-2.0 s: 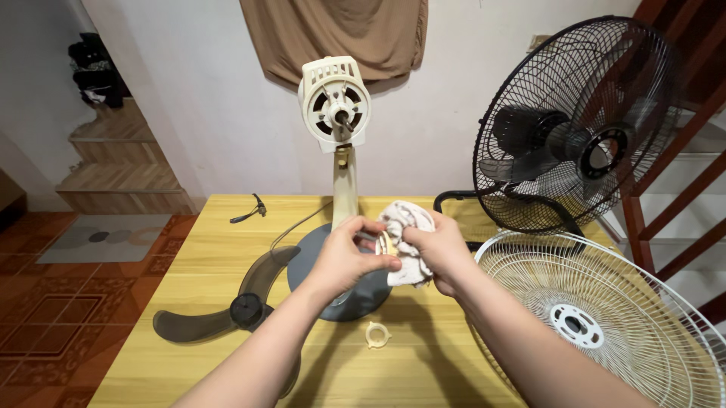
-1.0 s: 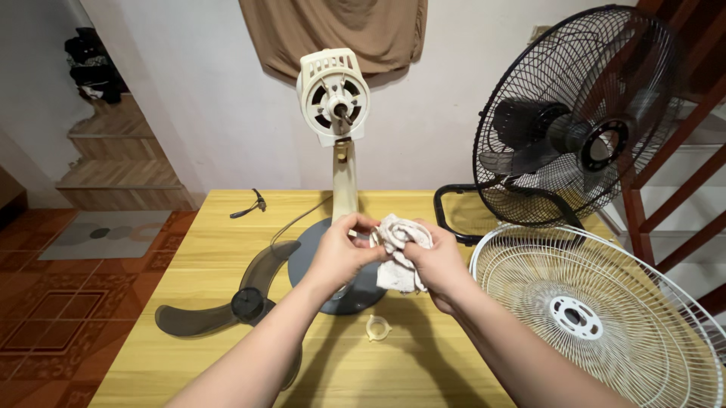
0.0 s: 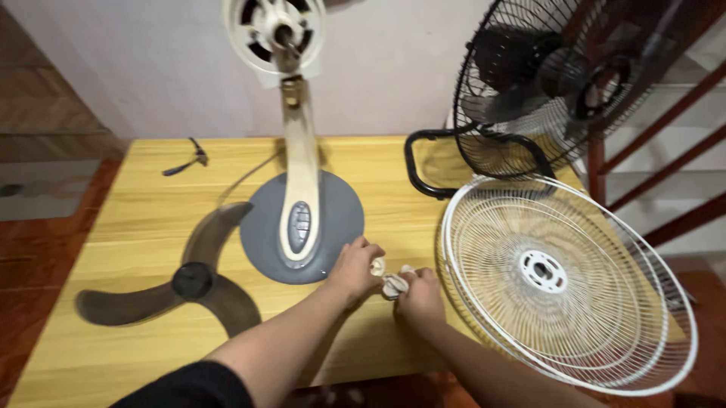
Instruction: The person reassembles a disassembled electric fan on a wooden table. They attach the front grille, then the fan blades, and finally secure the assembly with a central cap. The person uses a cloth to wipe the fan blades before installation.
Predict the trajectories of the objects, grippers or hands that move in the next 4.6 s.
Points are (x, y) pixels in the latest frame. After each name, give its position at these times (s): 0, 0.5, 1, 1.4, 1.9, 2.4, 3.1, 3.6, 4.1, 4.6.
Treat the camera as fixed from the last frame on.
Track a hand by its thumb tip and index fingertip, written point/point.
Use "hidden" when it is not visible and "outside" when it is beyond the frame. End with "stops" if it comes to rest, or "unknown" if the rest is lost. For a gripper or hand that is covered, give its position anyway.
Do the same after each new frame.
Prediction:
white cloth: (397, 284) (406, 286) (408, 285) (410, 286) (416, 301) stops
round cream blade cap: (377, 266) (381, 278) (384, 280) (383, 281) (372, 283) stops
left hand: (381, 285)/(381, 252) (382, 290)/(383, 267) (383, 300)/(386, 269) (377, 296)/(384, 267) (256, 197)/(300, 192) (202, 235)/(245, 236) (405, 206)/(409, 212) (423, 220)/(417, 214) (432, 220)/(430, 221) (434, 223)/(426, 227)
right hand: (406, 292)/(401, 277) (403, 305)/(399, 282) (404, 305)/(402, 280) (405, 306)/(406, 279) (467, 201)/(418, 192) (538, 265)/(498, 246) (672, 302)/(643, 296) (675, 298)/(688, 290) (662, 303)/(662, 294) (677, 301)/(680, 302)

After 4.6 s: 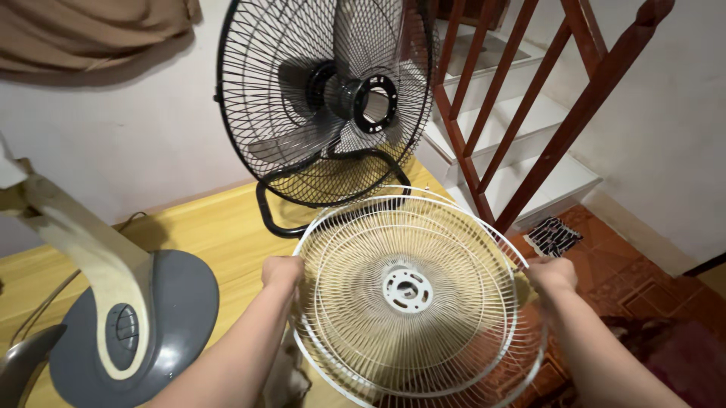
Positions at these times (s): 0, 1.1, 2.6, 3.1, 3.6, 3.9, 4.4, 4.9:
white wire grille with open hub: (406, 290) (302, 346) outside outside outside outside outside outside
left hand: (295, 262)/(291, 267) (157, 303)/(152, 295) outside outside outside outside outside outside
right hand: (524, 266)/(527, 264) (472, 305)/(481, 332) (258, 97)/(268, 134) (228, 66)/(240, 102) (222, 69)/(234, 106) (228, 73)/(237, 108) (42, 77)/(66, 68) outside

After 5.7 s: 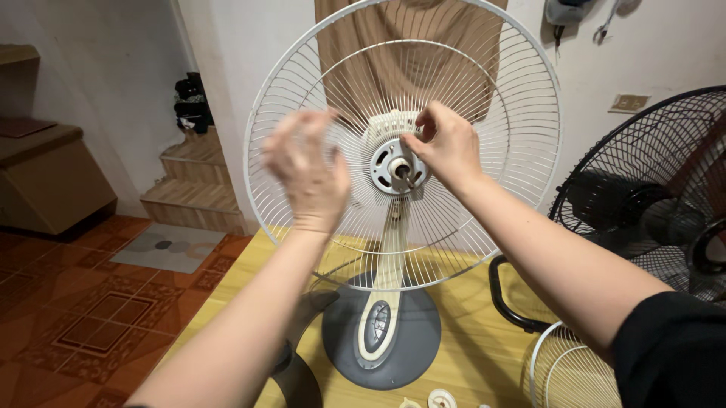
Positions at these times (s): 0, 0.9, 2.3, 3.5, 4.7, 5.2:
cream plastic locking ring: (410, 405) (410, 405) (410, 405) (410, 405) (422, 277) (415, 213)
left hand: (331, 154)/(327, 118) (377, 187)/(381, 159) (382, 196)/(390, 150) outside/(390, 385) (407, 290)/(410, 263) (399, 226)/(395, 199)
right hand: (403, 138)/(424, 126) (418, 151)/(429, 145) (420, 153)/(427, 150) outside (446, 292)/(443, 282) (438, 222)/(436, 210)

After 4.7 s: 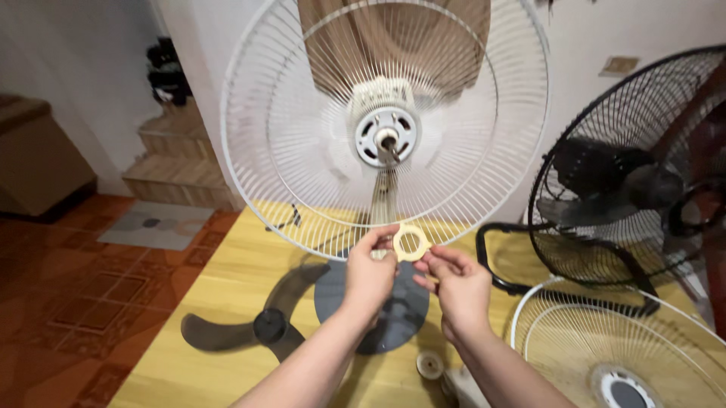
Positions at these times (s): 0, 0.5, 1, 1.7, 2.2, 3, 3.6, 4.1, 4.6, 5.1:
cream plastic locking ring: (410, 243) (400, 177) (391, 145) (389, 139) (387, 134) (388, 136) stops
left hand: (396, 257)/(398, 230) (387, 194)/(382, 167) (393, 163)/(375, 139) (386, 156)/(375, 138) (385, 153)/(371, 138) (387, 154)/(370, 143) (384, 156)/(370, 149) (377, 138)/(378, 127) (379, 132)/(378, 118) (375, 139)/(379, 130)
right hand: (434, 258)/(431, 249) (425, 189)/(423, 178) (413, 152)/(411, 130) (419, 150)/(405, 125) (418, 141)/(398, 120) (406, 136)/(402, 123) (408, 135)/(397, 123) (406, 145)/(406, 136) (402, 152)/(405, 122) (391, 156)/(400, 156)

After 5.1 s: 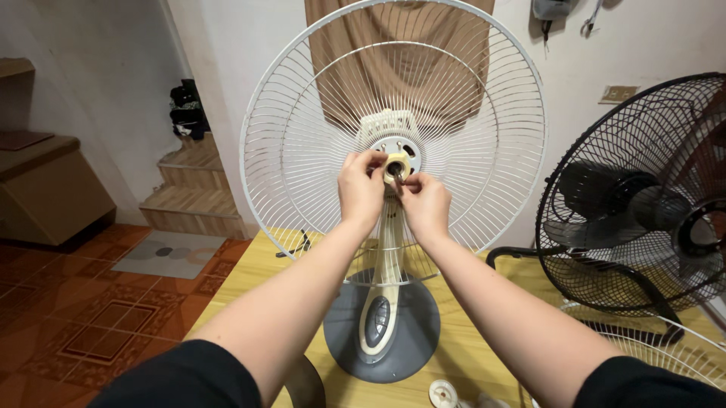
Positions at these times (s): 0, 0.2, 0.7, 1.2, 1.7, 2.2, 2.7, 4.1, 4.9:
left hand: (381, 169)/(384, 160) (387, 161)/(398, 153) (383, 166)/(397, 143) (372, 181)/(376, 182) (388, 156)/(392, 148) (405, 160)/(424, 149) (363, 195)/(367, 196) (394, 158)/(404, 154) (399, 159)/(409, 143)
right hand: (396, 184)/(405, 184) (388, 181)/(384, 190) (391, 191)/(386, 191) (408, 179)/(378, 154) (392, 181)/(410, 162) (415, 167)/(401, 163) (430, 184)/(392, 144) (397, 187)/(407, 186) (388, 195)/(399, 193)

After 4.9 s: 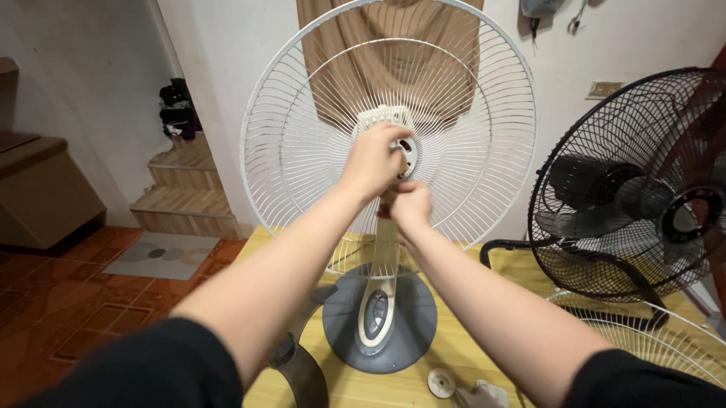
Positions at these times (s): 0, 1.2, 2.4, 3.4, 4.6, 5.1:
left hand: (397, 151)/(407, 135) (382, 153)/(380, 153) (412, 154)/(428, 151) (378, 160)/(374, 156) (346, 160)/(343, 146) (375, 174)/(377, 174)
right hand: (386, 187)/(396, 185) (402, 174)/(406, 147) (375, 171)/(373, 168) (404, 174)/(400, 147) (429, 174)/(428, 146) (405, 165)/(378, 147)

